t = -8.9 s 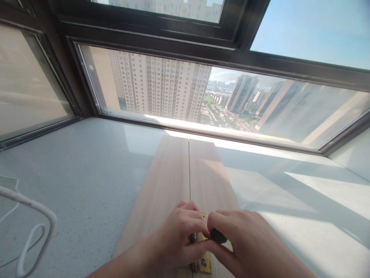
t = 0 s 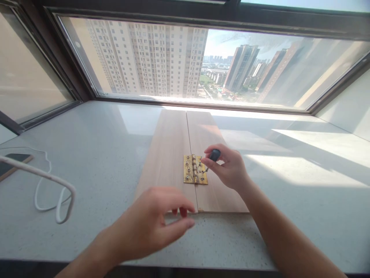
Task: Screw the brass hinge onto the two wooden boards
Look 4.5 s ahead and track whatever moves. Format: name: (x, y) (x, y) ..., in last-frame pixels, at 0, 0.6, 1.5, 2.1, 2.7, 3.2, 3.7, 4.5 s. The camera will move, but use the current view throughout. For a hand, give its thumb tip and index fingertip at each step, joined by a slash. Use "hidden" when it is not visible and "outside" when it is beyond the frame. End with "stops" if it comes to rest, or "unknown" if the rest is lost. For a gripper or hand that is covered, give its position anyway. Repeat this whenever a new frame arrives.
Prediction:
right hand: (203, 161)/(206, 156) (204, 158)/(209, 154) (209, 155)/(209, 145) (210, 156)/(210, 147) (210, 156)/(212, 145) (209, 157)/(210, 147) (209, 157)/(210, 145) (209, 157)/(208, 147)

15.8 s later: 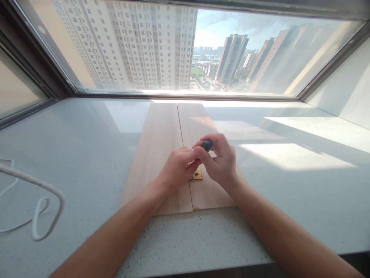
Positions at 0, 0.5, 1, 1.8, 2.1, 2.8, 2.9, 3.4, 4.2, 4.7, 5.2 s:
right hand: (197, 148)/(200, 139) (195, 145)/(194, 142) (199, 143)/(194, 140) (204, 138)/(197, 137) (200, 141)/(201, 137) (201, 139)/(197, 140) (200, 139)/(198, 141) (208, 137)/(195, 137) (204, 137)/(198, 135) (203, 140)/(207, 136) (204, 140)/(200, 138)

